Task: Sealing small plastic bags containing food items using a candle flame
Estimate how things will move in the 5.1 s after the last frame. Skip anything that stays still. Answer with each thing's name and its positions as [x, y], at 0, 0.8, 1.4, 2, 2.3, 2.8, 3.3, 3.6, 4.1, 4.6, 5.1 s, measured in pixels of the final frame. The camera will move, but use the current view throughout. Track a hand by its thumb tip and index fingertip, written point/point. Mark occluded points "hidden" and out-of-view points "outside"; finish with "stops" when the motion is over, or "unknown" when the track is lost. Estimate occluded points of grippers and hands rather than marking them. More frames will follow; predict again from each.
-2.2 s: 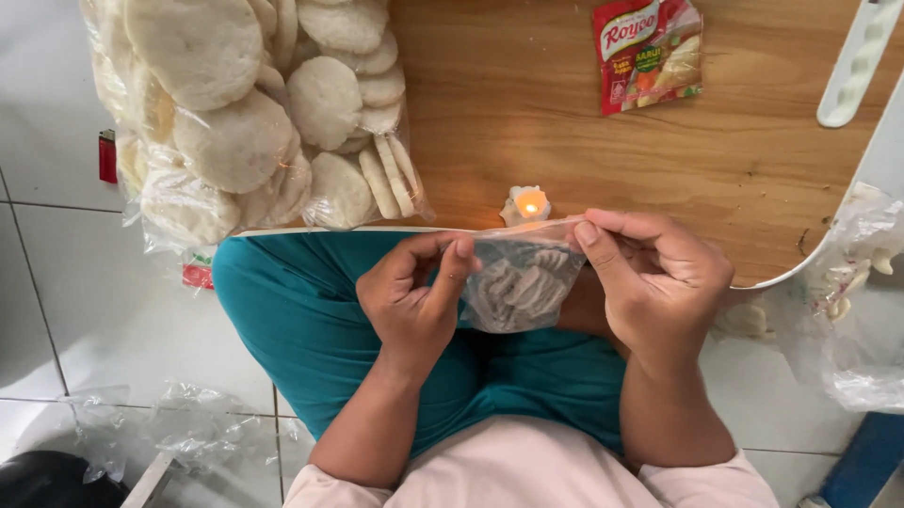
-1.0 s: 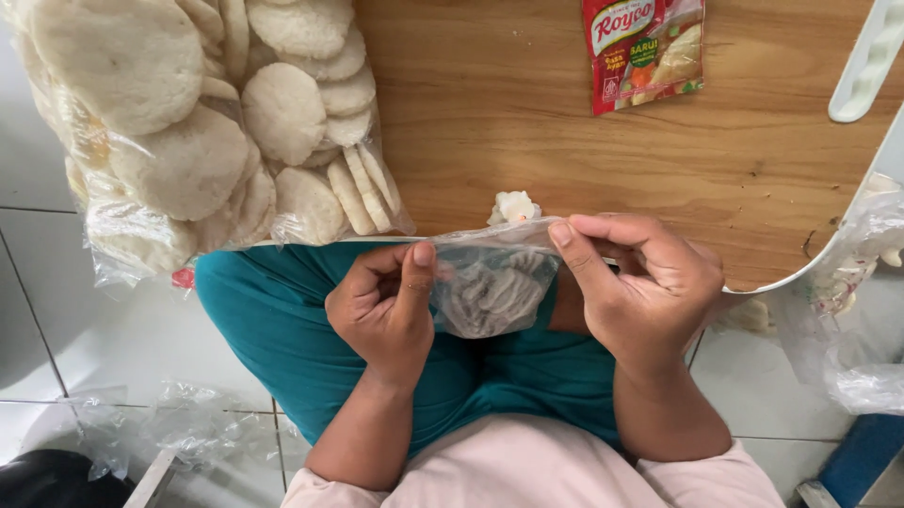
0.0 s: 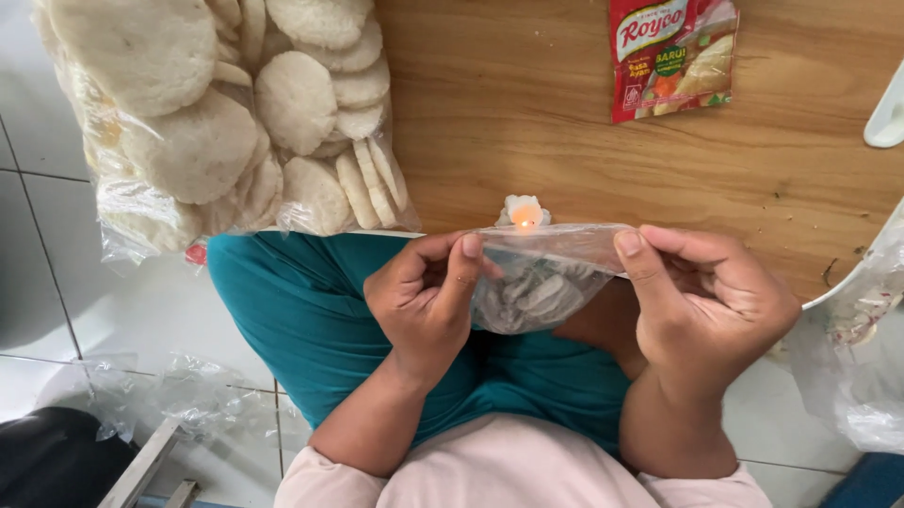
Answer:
small plastic bag of grey crackers: [540, 282] [549, 291] [550, 290] [476, 288] [448, 294] [477, 295] [546, 378] outside outside outside outside
left hand: [472, 242]/[474, 245] [496, 248]/[491, 250] [493, 246]/[488, 250] [413, 259]/[411, 266] [382, 267]/[382, 273] [407, 261]/[410, 263] [472, 352]/[482, 330] [543, 395]/[557, 396] outside outside outside
right hand: [631, 239]/[655, 241] [654, 250]/[679, 258] [652, 255]/[675, 261] [567, 239]/[587, 237] [532, 242]/[548, 241] [576, 244]/[600, 246] [660, 384]/[688, 392] outside outside outside outside

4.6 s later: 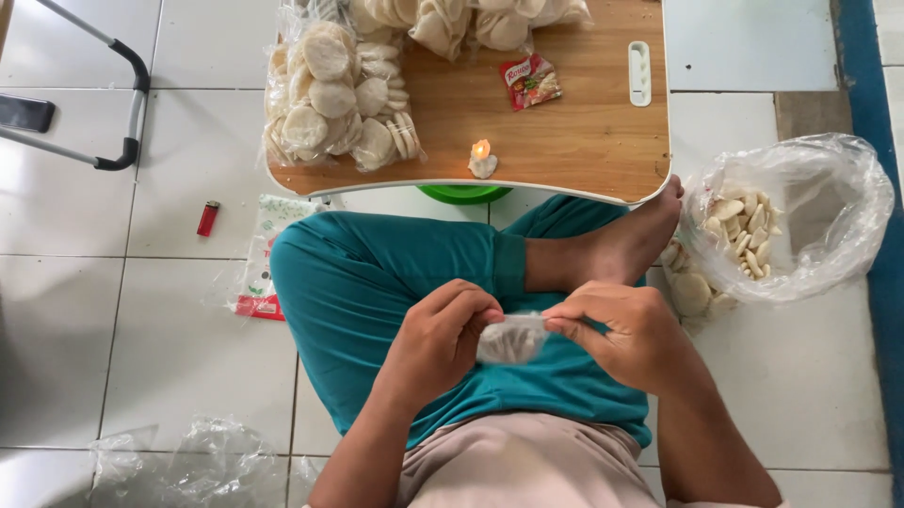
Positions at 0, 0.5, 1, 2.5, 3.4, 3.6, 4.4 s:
small plastic bag of grey crackers: [511, 339] [509, 353] [529, 280] [516, 197] [478, 211] [479, 213] [502, 208]
left hand: [499, 311]/[501, 313] [512, 322]/[511, 317] [493, 275]/[492, 264] [478, 177]/[477, 184] [437, 209]/[434, 221] [439, 210]/[436, 221] [466, 182]/[463, 190]
right hand: [552, 315]/[550, 327] [550, 313]/[543, 311] [575, 246]/[575, 251] [566, 169]/[567, 170] [508, 182]/[512, 183] [509, 181]/[513, 183] [560, 185]/[562, 188]

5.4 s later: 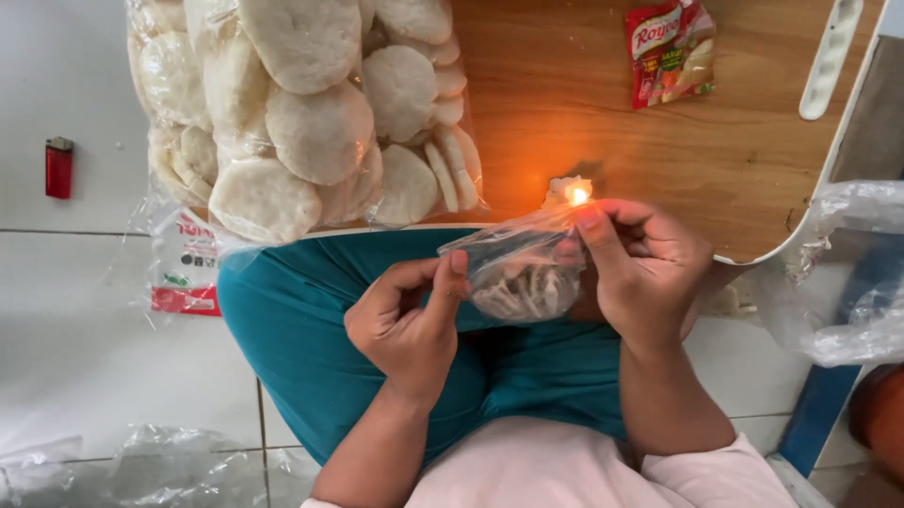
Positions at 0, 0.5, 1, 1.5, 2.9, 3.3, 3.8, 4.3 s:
small plastic bag of grey crackers: [523, 274] [551, 341] [610, 490] [596, 503] [811, 102] [748, 119] stops
left hand: [455, 251]/[449, 266] [461, 336]/[481, 323] outside/[641, 448] outside/[583, 503] [582, 352]/[579, 329] [571, 361]/[566, 335] [554, 353]/[555, 331] [537, 352]/[548, 336]
right hand: [577, 213]/[587, 216] [635, 332]/[635, 321] outside outside outside/[828, 201] [836, 255]/outside [834, 146]/outside unknown

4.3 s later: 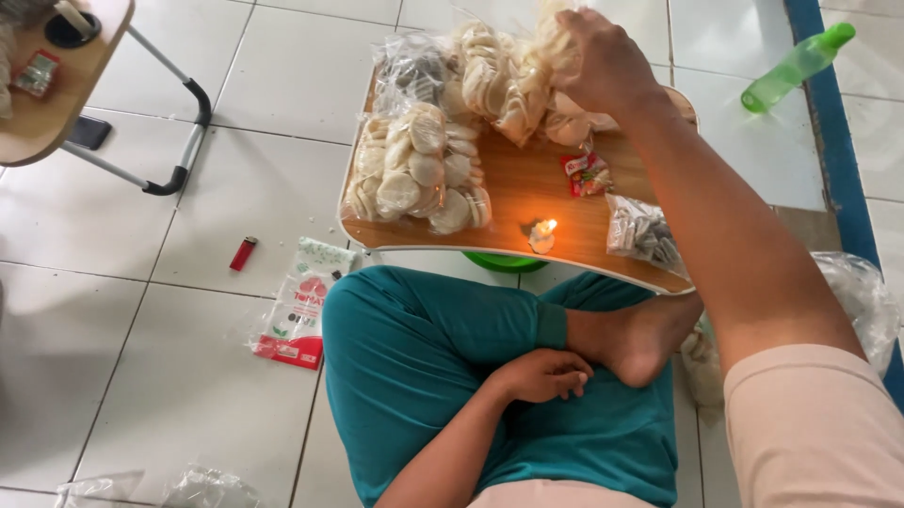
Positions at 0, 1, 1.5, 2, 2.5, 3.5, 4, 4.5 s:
small plastic bag of white crackers: [561, 45] [668, 337] [642, 362] [656, 417] [672, 424] [699, 426] [680, 418] [686, 419]
left hand: [581, 377]/[590, 379] [590, 327]/[625, 280] [682, 364]/[695, 353] [674, 384]/[683, 343] [661, 400]/[660, 391] [696, 433]/[730, 415] [677, 409]/[699, 402] [718, 453]/[702, 408]
right hand: [563, 78]/[563, 15] [700, 393]/[732, 349] [723, 410]/[717, 340] [700, 399]/[752, 380] [741, 421]/[804, 432] [742, 428]/[755, 409] [737, 419]/[734, 413] [732, 419]/[731, 421]

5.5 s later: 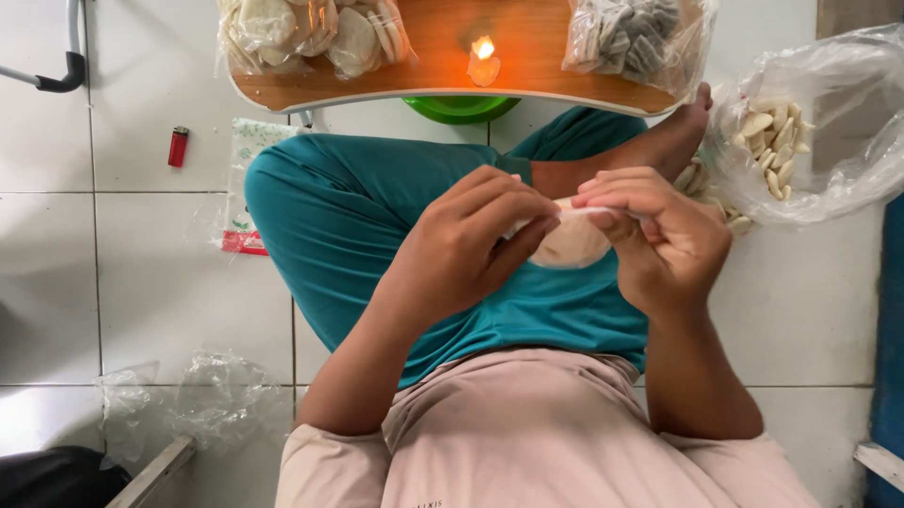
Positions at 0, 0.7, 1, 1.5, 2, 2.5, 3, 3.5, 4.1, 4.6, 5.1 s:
small plastic bag of white crackers: [569, 236] [516, 173] [506, 165] [511, 195] [537, 258] [545, 288] [555, 317] [549, 317] [548, 304] [540, 276] [505, 200]
left hand: [552, 230]/[548, 211] [497, 135]/[497, 123] [496, 144]/[482, 125] [505, 165]/[512, 160] [545, 235]/[550, 219] [545, 259]/[560, 251] [529, 294]/[559, 314] [555, 329]/[562, 321] [547, 310]/[545, 292] [533, 274]/[541, 267] [481, 180]/[481, 170]
right hand: [584, 215]/[591, 210] [544, 130]/[546, 133] [536, 138]/[543, 136] [539, 198]/[562, 166] [571, 234]/[584, 229] [581, 272]/[597, 265] [609, 301]/[596, 315] [575, 316]/[580, 299] [566, 289]/[566, 284] [553, 278]/[555, 259] [536, 182]/[534, 190]

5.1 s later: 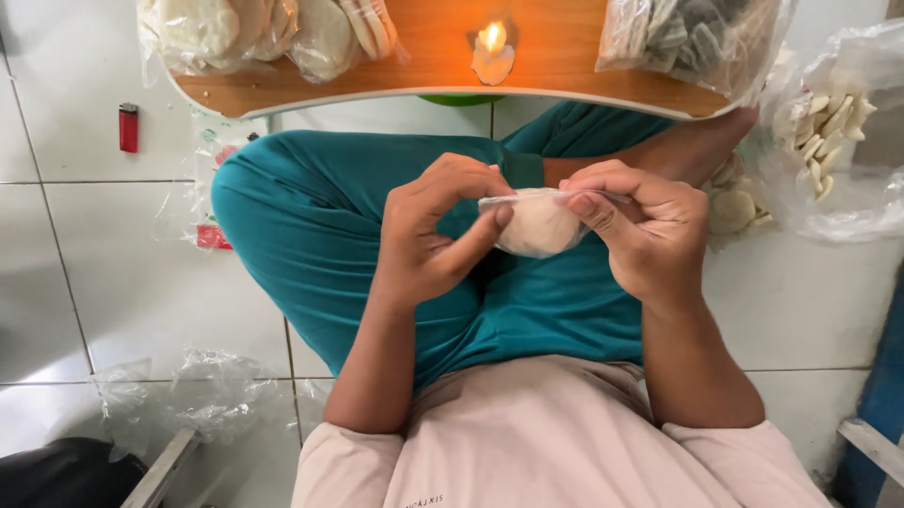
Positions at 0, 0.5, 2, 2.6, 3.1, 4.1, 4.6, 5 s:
small plastic bag of white crackers: [538, 223] [486, 147] [474, 108] [498, 106] [531, 121] [513, 132] [484, 122] [462, 122]
left hand: [512, 205]/[513, 194] [450, 99]/[452, 91] [412, 96]/[417, 96] [445, 71]/[447, 71] [490, 56]/[493, 63] [470, 64]/[469, 67] [430, 65]/[432, 74] [395, 77]/[395, 88]
right hand: [575, 195]/[572, 201] [548, 124]/[548, 124] [522, 63]/[530, 66] [561, 54]/[565, 64] [613, 81]/[614, 89] [599, 79]/[603, 90] [552, 65]/[555, 73] [518, 60]/[522, 71]

